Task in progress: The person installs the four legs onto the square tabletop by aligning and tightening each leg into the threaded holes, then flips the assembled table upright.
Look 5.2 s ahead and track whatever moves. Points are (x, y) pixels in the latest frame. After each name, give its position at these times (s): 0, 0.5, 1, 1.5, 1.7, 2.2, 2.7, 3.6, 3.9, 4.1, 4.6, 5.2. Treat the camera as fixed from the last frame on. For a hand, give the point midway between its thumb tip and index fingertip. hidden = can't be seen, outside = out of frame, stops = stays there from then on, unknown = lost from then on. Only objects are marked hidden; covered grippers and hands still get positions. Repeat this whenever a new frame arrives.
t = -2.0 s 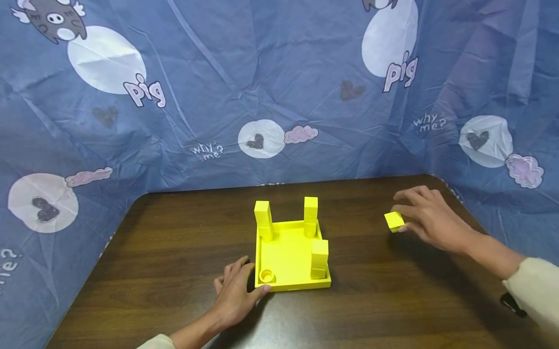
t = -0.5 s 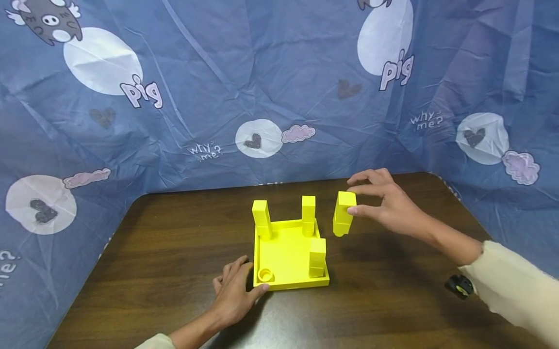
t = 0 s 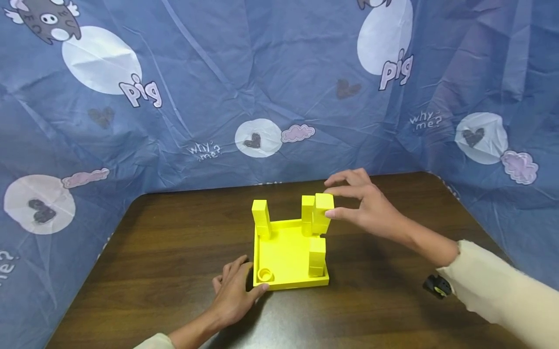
yellow table leg: (322, 213) (296, 225) (279, 237) (262, 247) (260, 248) (257, 259) stops
right hand: (319, 204) (294, 215) (277, 224) (259, 232) (257, 233) (251, 242) (253, 239) (257, 252) (257, 251) (251, 245) (247, 245) (245, 238)

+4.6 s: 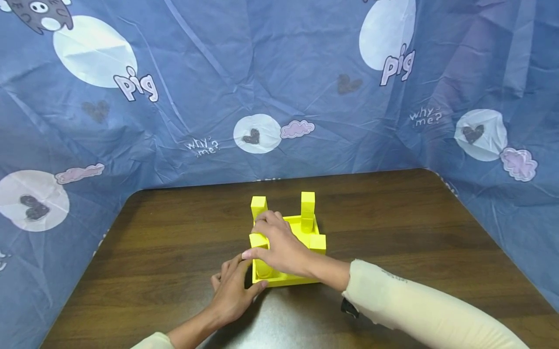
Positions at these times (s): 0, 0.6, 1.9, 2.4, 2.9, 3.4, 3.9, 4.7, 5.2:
right hand: (246, 243) (245, 236) (250, 245) (248, 247) (258, 250) (252, 247) (255, 250) (260, 247) (255, 245)

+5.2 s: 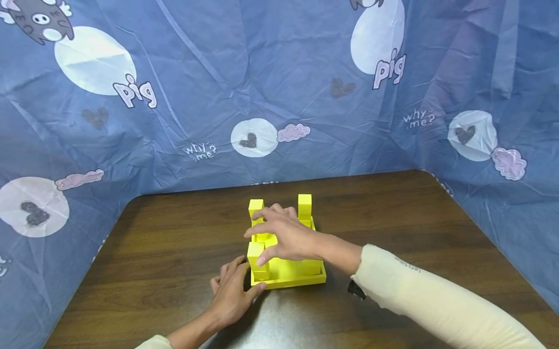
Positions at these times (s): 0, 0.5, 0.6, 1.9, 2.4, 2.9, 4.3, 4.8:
left hand: (259, 270) (259, 269) (259, 269) (245, 266) (241, 247) (246, 249) (243, 254) (243, 257)
right hand: (251, 249) (252, 251) (252, 251) (283, 227) (308, 222) (316, 237) (313, 253) (316, 246)

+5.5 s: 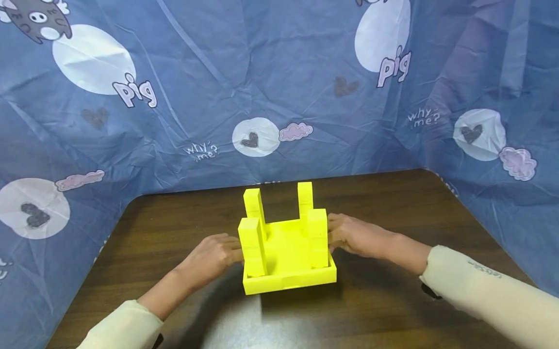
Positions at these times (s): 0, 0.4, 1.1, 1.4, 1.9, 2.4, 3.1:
yellow table leg: (252, 247) (249, 233) (251, 200) (255, 194) hidden hidden hidden
yellow square tabletop with attached legs: (286, 256) (288, 253) (289, 245) (290, 243) (294, 239) stops
left hand: (243, 254) (235, 250) (243, 249) (247, 243) (250, 234) (252, 234) (254, 237)
right hand: (318, 247) (325, 240) (328, 237) (329, 236) (329, 225) (325, 226) (324, 229)

